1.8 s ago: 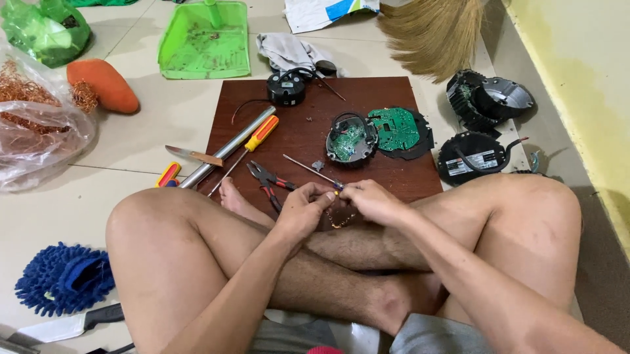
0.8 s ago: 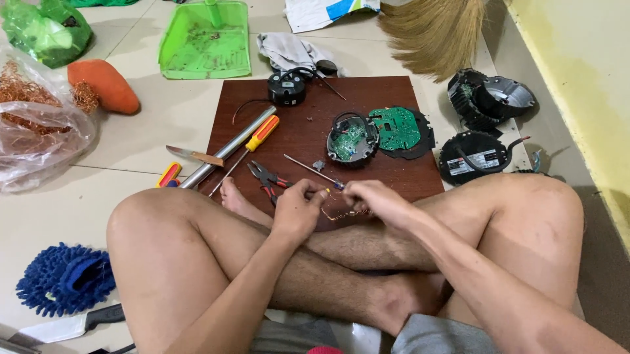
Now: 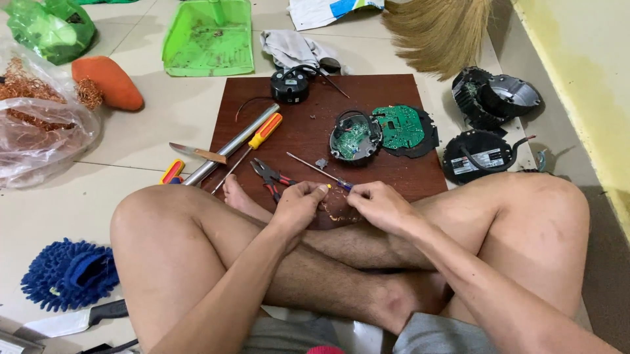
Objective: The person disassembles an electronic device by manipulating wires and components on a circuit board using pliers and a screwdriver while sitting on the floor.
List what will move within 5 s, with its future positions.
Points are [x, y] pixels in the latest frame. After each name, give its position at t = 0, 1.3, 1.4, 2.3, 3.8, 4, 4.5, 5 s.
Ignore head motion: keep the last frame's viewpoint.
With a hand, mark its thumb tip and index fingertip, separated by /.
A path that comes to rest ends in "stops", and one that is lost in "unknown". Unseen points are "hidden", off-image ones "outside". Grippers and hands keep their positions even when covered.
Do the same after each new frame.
thin crinkled copper wire: [337, 208] [344, 218] [344, 216] [348, 211] [347, 217] [348, 216] [348, 195] [343, 200]
left hand: [326, 189]/[330, 193] [335, 207]/[340, 199] [334, 203]/[337, 195] [336, 198]/[334, 190] [340, 203]/[338, 194] [336, 200]/[336, 196] [339, 196]/[336, 194] [336, 196]/[308, 167]
right hand: [350, 201]/[346, 209] [346, 204]/[344, 214] [347, 200]/[345, 210] [351, 196]/[348, 204] [348, 201]/[348, 210] [349, 198]/[347, 205] [358, 175]/[356, 184] [354, 183]/[351, 179]

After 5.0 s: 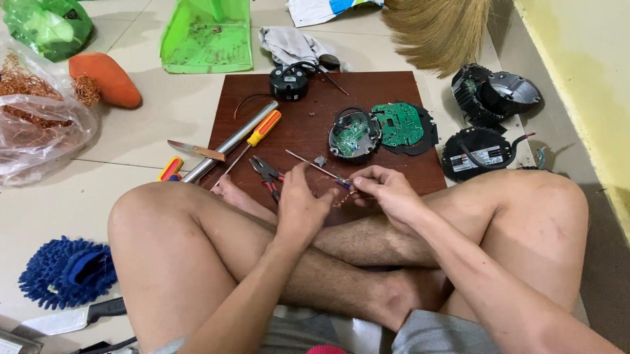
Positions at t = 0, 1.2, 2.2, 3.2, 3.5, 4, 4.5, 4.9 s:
thin crinkled copper wire: [344, 198] [350, 209] [344, 207] [342, 209] [343, 202] [340, 193] [339, 211] [339, 211]
left hand: [337, 193]/[309, 164] [342, 196]/[341, 202] [332, 191]/[335, 188] [341, 188]/[340, 183] [325, 182]/[325, 177] [316, 180]/[318, 174] [333, 192]/[336, 183] [342, 193]/[340, 186]
right hand: [355, 180]/[352, 176] [353, 191]/[349, 193] [354, 181]/[357, 190] [348, 191]/[341, 194] [387, 157]/[370, 159] [368, 178]/[362, 170] [349, 191]/[347, 183] [347, 193]/[347, 198]

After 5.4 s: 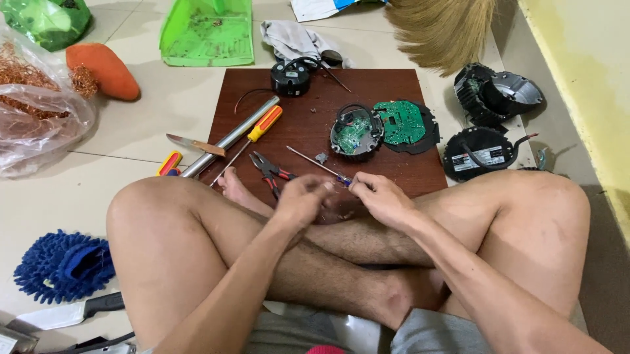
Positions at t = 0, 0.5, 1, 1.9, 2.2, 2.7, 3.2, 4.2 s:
right hand: [356, 192]/[355, 202] [364, 180]/[359, 187] [345, 191]/[346, 188] [351, 186]/[348, 175] [346, 194]/[343, 186] [352, 193]/[353, 204] [352, 184]/[350, 192] [347, 193]/[344, 202]

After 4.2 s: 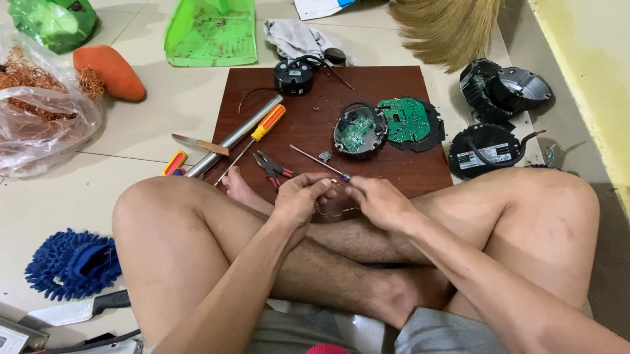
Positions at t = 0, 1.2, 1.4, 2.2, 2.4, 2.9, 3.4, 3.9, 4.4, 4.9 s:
thin crinkled copper wire: [338, 205] [344, 216] [340, 213] [341, 203] [341, 207] [350, 201] [343, 201] [343, 207] [361, 203] [353, 204]
left hand: [327, 182]/[328, 176] [336, 194]/[342, 201] [337, 193]/[339, 197] [331, 186]/[334, 183] [329, 189]/[329, 187] [339, 194]/[339, 190] [328, 185]/[330, 185] [333, 195]/[336, 189] [340, 202]/[339, 196] [341, 195]/[340, 192]
right hand: [348, 193]/[345, 201] [346, 193]/[345, 191] [345, 191]/[347, 193] [349, 185]/[346, 193] [343, 199]/[342, 210] [348, 173]/[354, 184] [356, 181]/[356, 188] [346, 183]/[346, 191] [370, 159]/[365, 168] [362, 163]/[361, 178]

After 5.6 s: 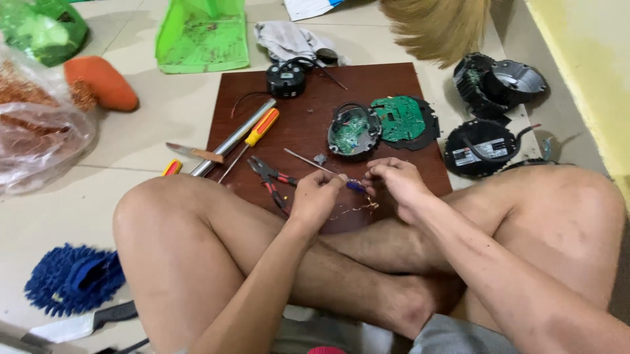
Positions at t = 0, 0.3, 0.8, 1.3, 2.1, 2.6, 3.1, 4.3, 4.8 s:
thin crinkled copper wire: [357, 202] [378, 177] [364, 196] [344, 207] [355, 211] [357, 203] [362, 196] [359, 198] [357, 182]
left hand: [342, 179]/[342, 183] [356, 161]/[353, 168] [343, 181]/[348, 189] [320, 196]/[322, 203] [337, 192]/[337, 198] [332, 190]/[337, 199] [351, 205]/[353, 215] [272, 209]/[258, 213] [323, 196]/[322, 192]
right hand: [372, 170]/[370, 165] [447, 143]/[436, 148] [539, 138]/[542, 142] [380, 197]/[373, 198] [384, 212]/[383, 203] [380, 189]/[366, 185] [374, 185]/[365, 190] [386, 179]/[381, 175] [386, 183]/[374, 175]

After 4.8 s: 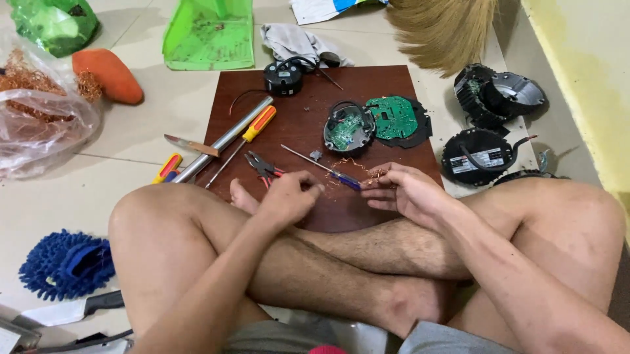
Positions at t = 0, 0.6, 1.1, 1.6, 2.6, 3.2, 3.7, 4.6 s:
thin crinkled copper wire: [354, 177] [355, 176] [357, 177] [363, 175] [360, 188] [338, 193] [353, 207] [329, 188]
blue chenille cleaning mitt: [66, 265] [66, 265] [139, 188] [299, 199] [239, 169] stops
left hand: [321, 190]/[320, 187] [149, 195]/[119, 194] [137, 182]/[117, 185] [320, 192]/[293, 189] [305, 155]/[300, 146] [332, 176]/[334, 178] [341, 185]/[341, 185] [312, 172]/[312, 172]
right hand: [382, 179]/[371, 171] [387, 176]/[379, 177] [385, 176]/[376, 179] [389, 175]/[383, 170] [375, 175]/[372, 173] [353, 194]/[350, 191] [359, 187]/[360, 193] [387, 170]/[395, 160]

